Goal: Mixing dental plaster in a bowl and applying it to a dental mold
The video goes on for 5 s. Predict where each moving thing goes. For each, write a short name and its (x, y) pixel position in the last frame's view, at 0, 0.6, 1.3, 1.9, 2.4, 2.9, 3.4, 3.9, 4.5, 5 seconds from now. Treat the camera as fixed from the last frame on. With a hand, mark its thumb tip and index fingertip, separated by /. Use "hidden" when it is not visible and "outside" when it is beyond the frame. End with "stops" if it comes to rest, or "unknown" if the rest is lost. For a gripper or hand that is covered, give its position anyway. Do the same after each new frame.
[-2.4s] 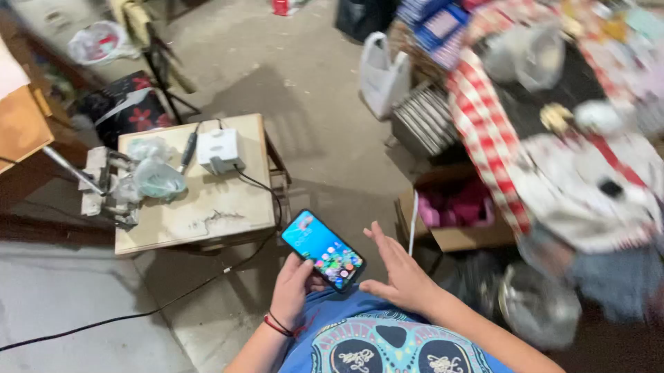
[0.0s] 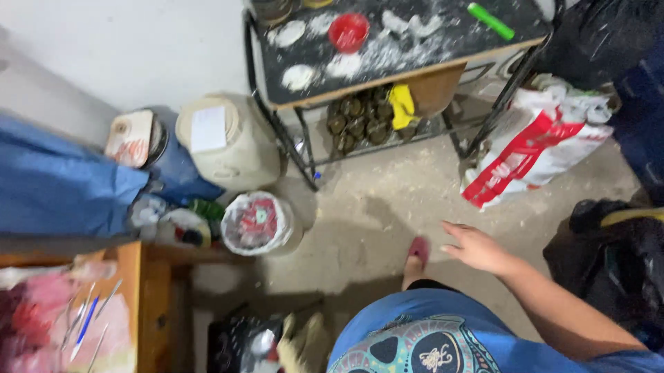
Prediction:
white and red powder bag: hidden outside outside outside outside outside outside outside (414, 40) (432, 59)
right hand: (444, 247)/(442, 221) (505, 25)/outside outside outside outside (502, 23)/(512, 12) (518, 9)/(518, 3) outside/(395, 3) (387, 23)/(373, 20) (411, 42)/(403, 39)

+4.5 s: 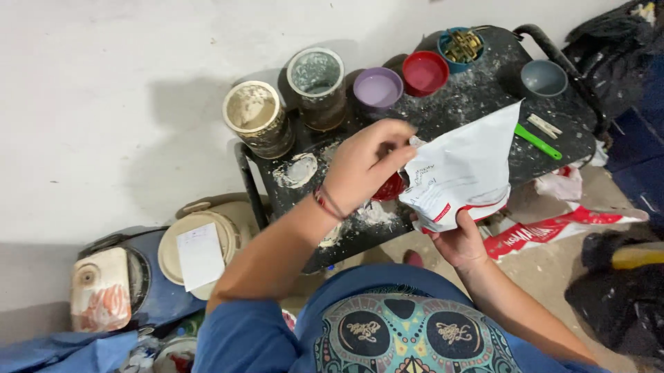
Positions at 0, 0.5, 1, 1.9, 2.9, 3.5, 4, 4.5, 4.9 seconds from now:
white and red powder bag: (462, 171) (477, 179) (484, 171) (456, 164) (442, 171) (438, 173) (437, 169) (444, 168) (444, 168)
left hand: (419, 152)/(419, 134) (428, 191)/(419, 178) (450, 204)/(423, 204) (380, 196)/(363, 163) (392, 204)/(360, 170) stops
right hand: (465, 208)/(437, 191) (488, 214)/(467, 197) (506, 208)/(486, 188) (478, 195)/(490, 174) (473, 199)/(485, 178) (469, 200)/(482, 181) stops

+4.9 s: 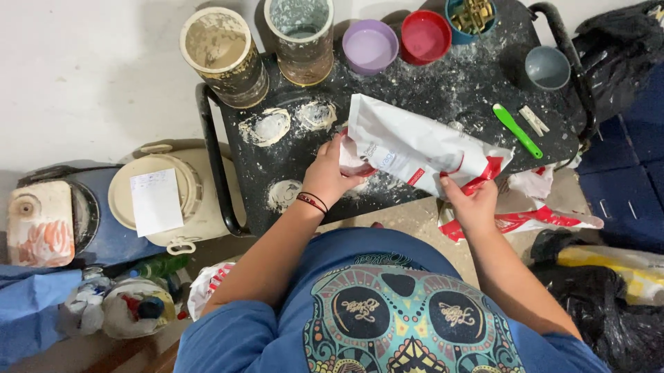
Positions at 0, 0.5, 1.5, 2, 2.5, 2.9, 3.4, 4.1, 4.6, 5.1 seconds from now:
white and red powder bag: (425, 147) (431, 144) (662, 45) outside outside outside stops
brass articulator with green dental mold: hidden hidden hidden hidden hidden hidden outside outside outside (428, 27)
brass articulator with yellow-green dental mold: (471, 16) (471, 16) (471, 16) (471, 16) (471, 16) (467, 11) outside outside outside (473, 11)
left hand: (363, 178)/(337, 134) (363, 179)/(336, 135) (617, 9)/(585, 2) unknown
right hand: (443, 184)/(457, 168) (445, 177)/(459, 166) (554, 124)/(522, 100) (587, 145)/(572, 137) (525, 81)/(521, 82) (463, 23)/(474, 21) outside outside outside outside/(492, 1)

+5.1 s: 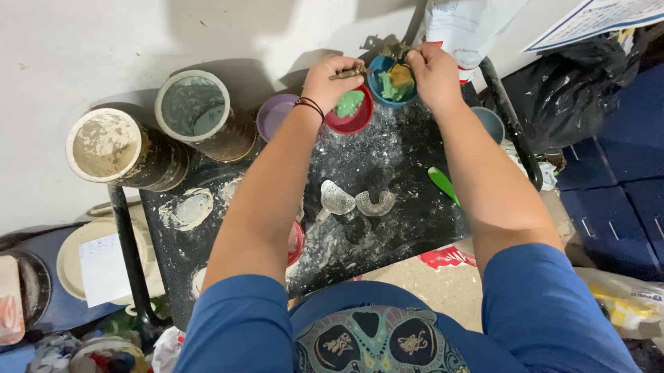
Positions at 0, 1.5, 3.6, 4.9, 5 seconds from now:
white and red powder bag: (459, 31) (459, 31) (346, 201) (365, 222) (362, 219)
red mixing bowl: (295, 242) (281, 231) (290, 240) stops
left hand: (363, 78)/(365, 67) (264, 248)/(260, 226) (330, 153)/(307, 166) (282, 228)/(267, 223) (281, 227)/(264, 224)
right hand: (412, 53)/(415, 64) (308, 225)/(306, 222) (320, 247)/(298, 235) (387, 253)/(397, 231) (388, 250)/(397, 229)

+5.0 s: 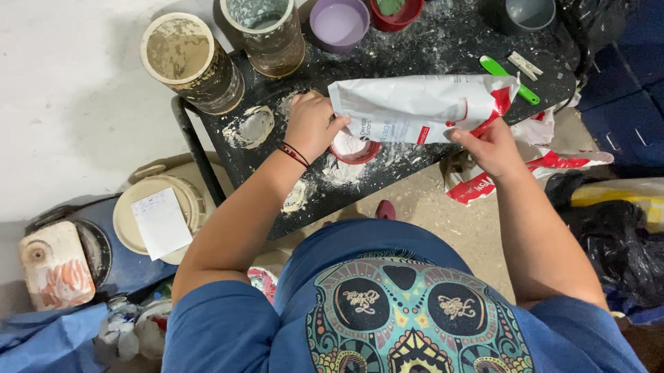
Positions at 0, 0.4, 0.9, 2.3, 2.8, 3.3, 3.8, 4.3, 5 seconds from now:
white and red powder bag: (423, 108) (418, 105) (416, 102) hidden hidden hidden hidden outside outside
red mixing bowl: (355, 144) (355, 144) (355, 144) (355, 144) (355, 144) (355, 144) (355, 141) (328, 138) (353, 128)
purple bowl: (339, 23) (339, 23) (339, 23) (339, 23) (339, 23) (339, 23) (339, 23) (341, 20) (396, 79)
right hand: (452, 134)/(459, 113) (449, 132)/(457, 110) (449, 127)/(459, 105) (517, 179)/(509, 164) (569, 171)/(563, 159) (468, 141)/(461, 139) (375, 138)/(369, 140) (350, 53)/(358, 35) (412, 117)/(424, 95)

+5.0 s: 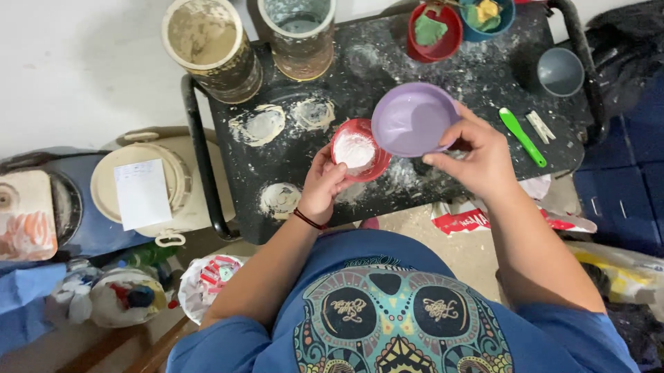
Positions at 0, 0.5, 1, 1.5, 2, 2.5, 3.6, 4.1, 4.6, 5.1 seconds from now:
red mixing bowl: (359, 150) (377, 157) (376, 160) (373, 160) (353, 169) (354, 171) (384, 159) (376, 165) (372, 165) (373, 170)
purple bowl: (415, 120) (437, 143) (441, 142) (436, 136) (385, 64) (373, 41) stops
green spatula: (522, 137) (522, 137) (522, 137) (522, 137) (522, 137) (522, 137) (389, 158) (388, 162) (373, 168) (387, 163)
left hand: (343, 164)/(336, 147) (359, 164)/(356, 147) (354, 163)/(355, 149) (349, 163)/(351, 150) (328, 170)/(332, 154) (332, 179)/(339, 150) (357, 145)/(383, 133) (348, 145)/(374, 136) stops
right hand: (421, 158)/(438, 141) (443, 178)/(463, 167) (448, 176)/(468, 167) (443, 171)/(463, 160) (388, 95)/(403, 90) (434, 98)/(443, 79) (418, 152)/(418, 166) (412, 156)/(413, 168) (398, 164)/(399, 173) (408, 166)/(414, 171)

